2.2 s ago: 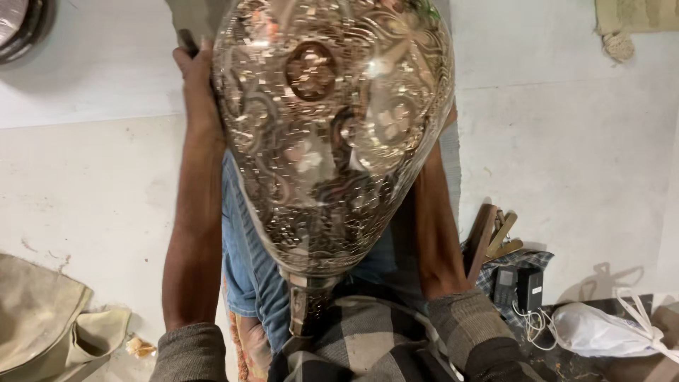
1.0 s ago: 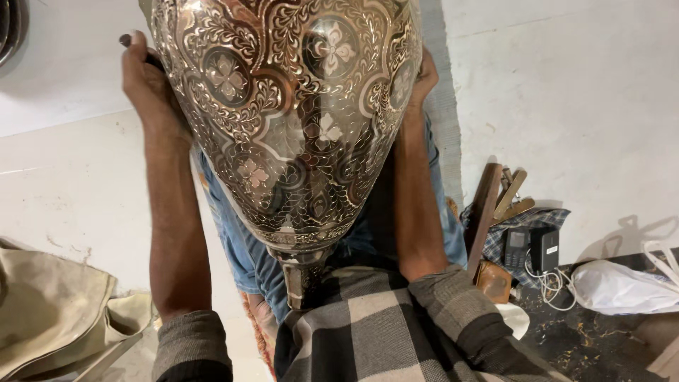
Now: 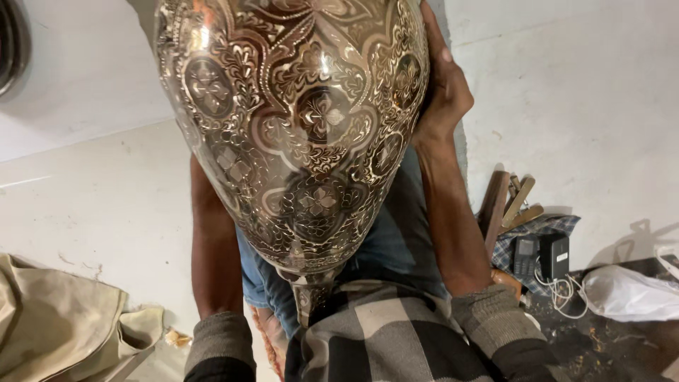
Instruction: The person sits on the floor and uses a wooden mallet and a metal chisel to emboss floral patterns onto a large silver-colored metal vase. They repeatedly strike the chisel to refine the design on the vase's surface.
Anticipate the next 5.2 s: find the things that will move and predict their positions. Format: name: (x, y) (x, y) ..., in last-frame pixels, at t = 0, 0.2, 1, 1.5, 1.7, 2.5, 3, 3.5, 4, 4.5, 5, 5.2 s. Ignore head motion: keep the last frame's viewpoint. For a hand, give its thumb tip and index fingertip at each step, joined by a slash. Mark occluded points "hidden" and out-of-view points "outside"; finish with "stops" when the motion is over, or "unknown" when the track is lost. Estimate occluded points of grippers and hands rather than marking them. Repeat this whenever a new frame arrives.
large engraved silver metal vase: (299, 111) (299, 123) (294, 131) stops
small dark metal chisel: (168, 145) (176, 166) (201, 233) (301, 178) (296, 172) (325, 166) (315, 196) hidden hidden hidden hidden hidden
flat wooden mallet stick: (492, 212) (492, 212) (490, 203) (491, 196) (522, 199) (450, 180) (376, 157) (279, 172) (299, 204) (276, 194) (283, 176) (311, 166)
left hand: (227, 53)/(223, 28) (218, 82)/(203, 57) (222, 228)/(203, 224) (322, 194)/(315, 169) (316, 193)/(299, 163) (329, 176)/(323, 155) (310, 194)/(306, 182) (299, 202)/(295, 195) (296, 205)/(297, 197) (300, 199)/(297, 187) (309, 198)/(309, 186) (314, 193)/(320, 181)
right hand: (447, 51)/(424, 1) (447, 59)/(431, 15) (465, 222)/(497, 206) (478, 205)/(500, 207) (507, 209)/(516, 203) (410, 259)/(401, 226) (406, 225)/(407, 208) (437, 222)/(424, 181) (433, 191)/(420, 162) (437, 196)/(417, 157) (444, 185)/(436, 159) (455, 160)/(457, 147)

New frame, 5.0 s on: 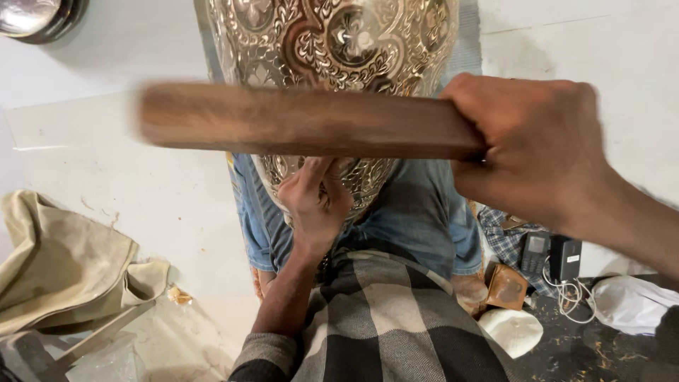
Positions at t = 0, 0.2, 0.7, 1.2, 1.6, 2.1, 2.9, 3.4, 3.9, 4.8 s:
small dark metal chisel: hidden hidden hidden (362, 136) (359, 138) (363, 137) (369, 135) (370, 132) (372, 130) (376, 134)
flat wooden mallet stick: (313, 122) (342, 118) (355, 107) (371, 97) (438, 63) (356, 96) (424, 67) (461, 50) (457, 51) (404, 72)
left hand: (331, 162)/(334, 145) (335, 159)/(344, 144) (340, 165)/(345, 124) (340, 162)/(348, 127) (335, 162)/(346, 133) (338, 168)/(344, 140) (335, 172)/(352, 129) (334, 168)/(353, 121) (333, 170)/(355, 121) (336, 176)/(363, 123)
right hand: (467, 151)/(462, 121) (479, 132)/(483, 116) (485, 142)/(477, 112) (491, 149)/(492, 119) (443, 147)/(464, 130) (460, 159)/(467, 133) (451, 137)/(474, 122) (456, 137)/(465, 128) (452, 133)/(468, 128) (452, 139)/(467, 128)

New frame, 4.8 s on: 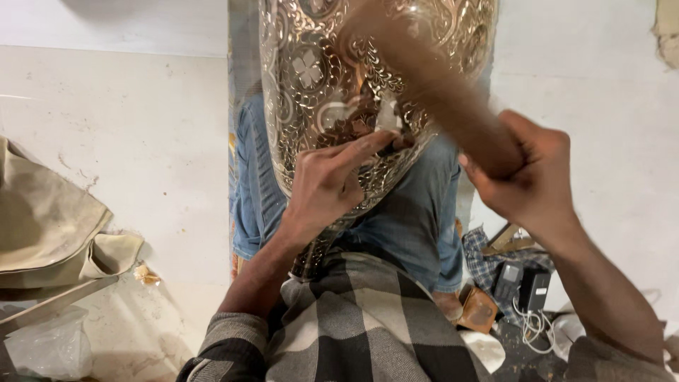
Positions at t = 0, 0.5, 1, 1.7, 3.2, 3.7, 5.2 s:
small dark metal chisel: (397, 143) (402, 144) (403, 144) (354, 128) (387, 140) (383, 144) (406, 145)
flat wooden mallet stick: (435, 90) (529, 78) (583, 74) (491, 99) (436, 94) (405, 107) (455, 115)
left hand: (349, 177)/(389, 131) (348, 178)/(385, 134) (348, 172)/(391, 132) (360, 156)/(353, 113) (342, 169)/(377, 128) (345, 162)/(382, 126) (358, 154)/(407, 123)
right hand: (468, 161)/(484, 153) (461, 152)/(470, 153) (468, 145)/(480, 147) (439, 187)/(453, 180) (461, 166)/(471, 155) (479, 163)/(486, 148) (469, 174)/(478, 158)

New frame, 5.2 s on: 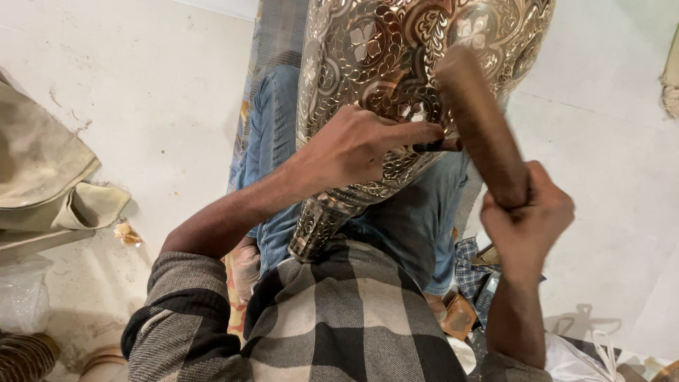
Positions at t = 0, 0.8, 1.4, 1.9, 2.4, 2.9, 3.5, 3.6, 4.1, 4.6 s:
small dark metal chisel: (433, 146) (439, 150) (434, 141) (422, 132) (434, 129) (434, 134) (438, 140) (438, 142) (442, 145) (444, 153)
flat wooden mallet stick: (484, 125) (584, 175) (489, 144) (458, 108) (503, 115) (484, 122) (587, 145) (494, 118) (586, 166) (514, 148)
left hand: (380, 148)/(440, 123) (384, 144)/(454, 126) (383, 141)/(441, 124) (376, 136)/(428, 110) (378, 136)/(432, 114) (380, 135)/(442, 116) (380, 134)/(448, 122) (384, 134)/(451, 122) (392, 134)/(455, 131) (401, 131)/(464, 136)
right hand: (487, 187)/(500, 172) (489, 183)/(495, 197) (460, 198)/(470, 196) (493, 167)/(506, 152) (487, 164)/(499, 147) (482, 168)/(498, 160) (476, 182)/(486, 185) (473, 184)/(486, 185) (471, 189)/(484, 202) (466, 193)/(479, 196)

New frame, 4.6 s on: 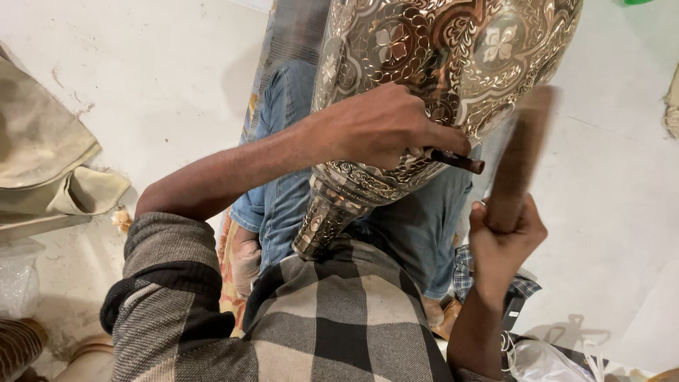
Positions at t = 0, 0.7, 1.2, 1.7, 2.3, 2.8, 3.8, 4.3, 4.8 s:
small dark metal chisel: (454, 160) (457, 164) (465, 126) (465, 148) (464, 154) (464, 159) (462, 169) (477, 133) (428, 113)
flat wooden mallet stick: (522, 159) (513, 170) (462, 213) (596, 233) (522, 162) (545, 167) (574, 244) (512, 194) (487, 174)
left hand: (412, 136)/(476, 145) (424, 137)/(469, 151) (424, 126)/(481, 108) (418, 132)/(480, 134) (422, 132)/(479, 140) (439, 140)/(477, 149) (440, 138)/(470, 158) (447, 123)/(487, 127) (418, 129)/(421, 93)
right hand: (472, 202)/(485, 206) (469, 204)/(484, 215) (402, 238)/(417, 230) (481, 226)/(509, 218) (478, 204)/(490, 209) (468, 211)/(480, 209) (462, 218)/(484, 222) (440, 234)/(449, 236) (423, 221)/(438, 212)

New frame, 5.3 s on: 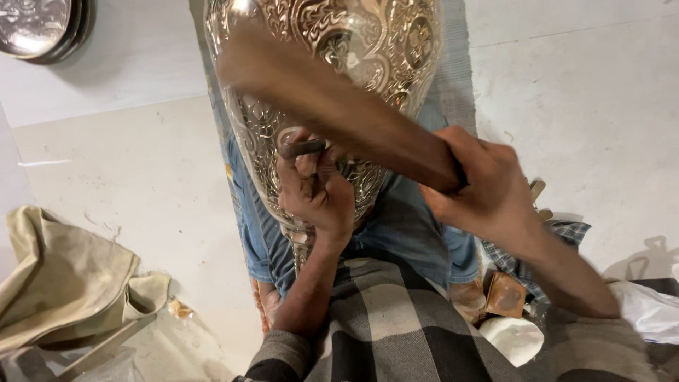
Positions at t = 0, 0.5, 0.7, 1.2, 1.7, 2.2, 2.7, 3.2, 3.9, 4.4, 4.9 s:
flat wooden mallet stick: (339, 108) (220, 184) (297, 160) (296, 160) (269, 167) (232, 163) (275, 152) (291, 137) (297, 124) (301, 123) (291, 117)
left hand: (320, 149)/(307, 136) (328, 161)/(317, 151) (328, 165)/(318, 153) (324, 169)/(319, 161) (325, 164)/(321, 161) (322, 166)/(318, 158) (321, 160)/(318, 152) (321, 152)/(319, 147) (325, 147)/(321, 139) (325, 148)/(322, 134) (324, 154)/(328, 137)
right hand: (429, 184)/(433, 152) (420, 180)/(398, 145) (419, 145)/(422, 124) (388, 141)/(410, 123) (391, 144)/(414, 129) (399, 138)/(411, 128) (405, 141)/(416, 129) (410, 151)/(408, 116) (415, 139)/(417, 106) (421, 132)/(424, 107) (427, 140)/(423, 112)

